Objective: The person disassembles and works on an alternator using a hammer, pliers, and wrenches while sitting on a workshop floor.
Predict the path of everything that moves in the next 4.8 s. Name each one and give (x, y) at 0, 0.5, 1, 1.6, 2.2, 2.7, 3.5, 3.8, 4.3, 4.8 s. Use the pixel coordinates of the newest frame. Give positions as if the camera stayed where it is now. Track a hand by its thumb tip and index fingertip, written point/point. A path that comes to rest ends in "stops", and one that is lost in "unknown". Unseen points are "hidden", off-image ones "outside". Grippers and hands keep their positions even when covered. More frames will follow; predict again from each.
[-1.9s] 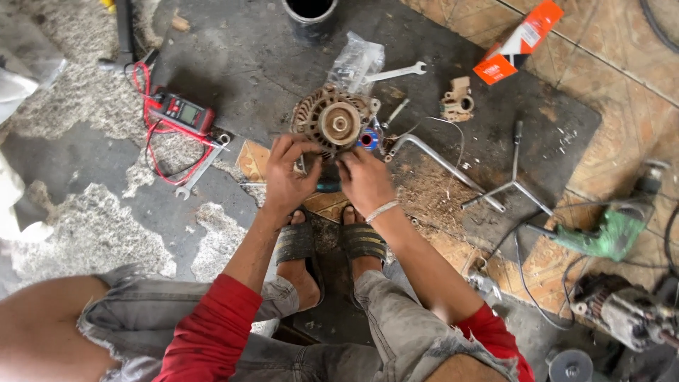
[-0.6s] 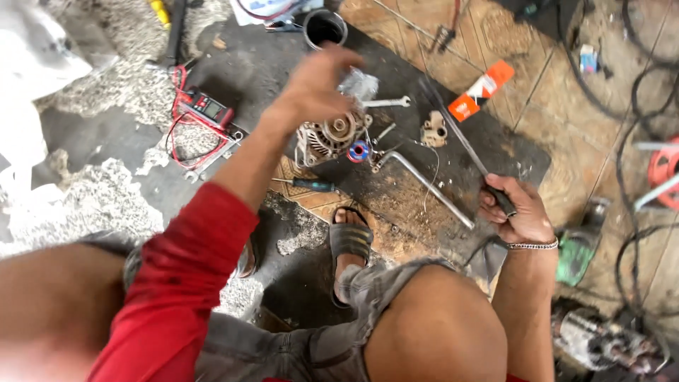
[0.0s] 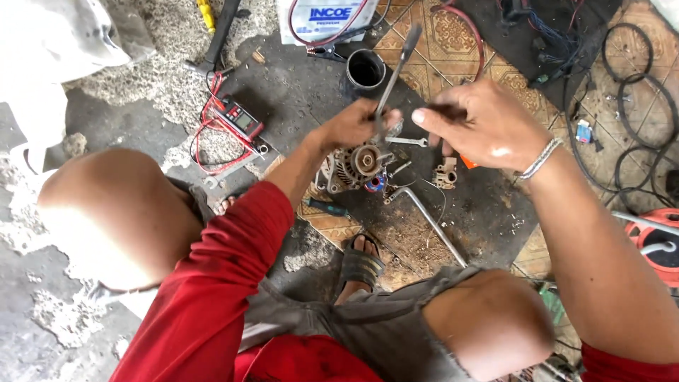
metal alternator with pulley: (355, 167) (356, 173) (352, 172) (347, 176) (351, 177) (349, 172) stops
Y-shaped three-way socket wrench: (386, 101) (379, 132) (377, 147) (368, 167) (379, 159) (380, 160) (384, 158) (382, 145) (370, 137) (377, 163)
left hand: (399, 118)/(380, 138) (385, 140)/(360, 158) (391, 154)/(363, 166) (383, 172)/(379, 169) (384, 159)/(377, 163) (381, 164)/(372, 168) (370, 167)/(354, 168) (381, 166)/(369, 163) (376, 159)/(380, 164) (370, 174)/(373, 149)
right hand: (419, 118)/(432, 132) (391, 135)/(399, 127) (392, 150)/(404, 149) (364, 141)/(374, 172) (367, 151)/(368, 182) (350, 146)/(361, 168) (393, 113)/(412, 131) (381, 114)/(382, 154) (372, 153)/(384, 162) (390, 161)/(376, 145)

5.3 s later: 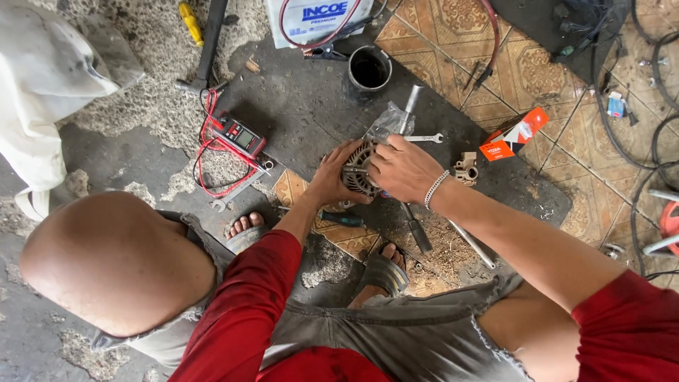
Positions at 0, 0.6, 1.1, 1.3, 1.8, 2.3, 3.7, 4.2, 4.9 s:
metal alternator with pulley: (361, 170) (362, 166) (370, 173) (372, 176) (375, 175) (371, 175) (372, 173) stops
Y-shaped three-way socket wrench: (401, 175) (377, 177) (459, 180) (452, 177) (453, 182) (440, 186) (454, 182) (453, 182) (452, 192)
left hand: (371, 206)/(361, 141) (370, 204)/(360, 144) (382, 190)/(388, 157) (363, 187)/(397, 159) (366, 174)/(372, 158) (399, 172)/(420, 162) (440, 177)/(422, 186) stops
right hand: (376, 172)/(379, 168) (379, 185)/(382, 187) (438, 177)/(446, 187) (435, 177)/(439, 183) (442, 176)/(444, 182) (435, 182)/(437, 187) (478, 145)/(473, 148) (452, 174)/(450, 185) (451, 168)/(446, 184)

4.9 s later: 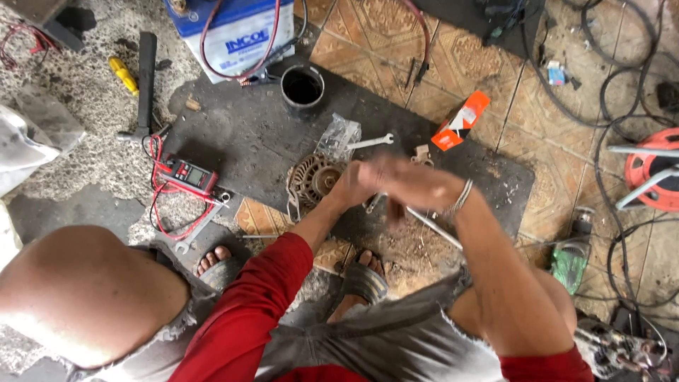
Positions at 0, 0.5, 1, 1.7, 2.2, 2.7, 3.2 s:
Y-shaped three-way socket wrench: (390, 189) (403, 178) (389, 192) (380, 179) (382, 185) (393, 176) (388, 179)
left hand: (385, 177)/(366, 187) (382, 177)/(364, 189) (382, 180)/(367, 188) (380, 177)/(372, 173) (386, 182)/(366, 189) (363, 180)/(361, 173) (383, 182)/(380, 181)
right hand: (364, 169)/(375, 184) (376, 166)/(412, 167) (364, 179)/(379, 197) (368, 174)/(380, 164) (376, 192)/(397, 185) (376, 177)/(396, 194) (381, 172)/(394, 190)

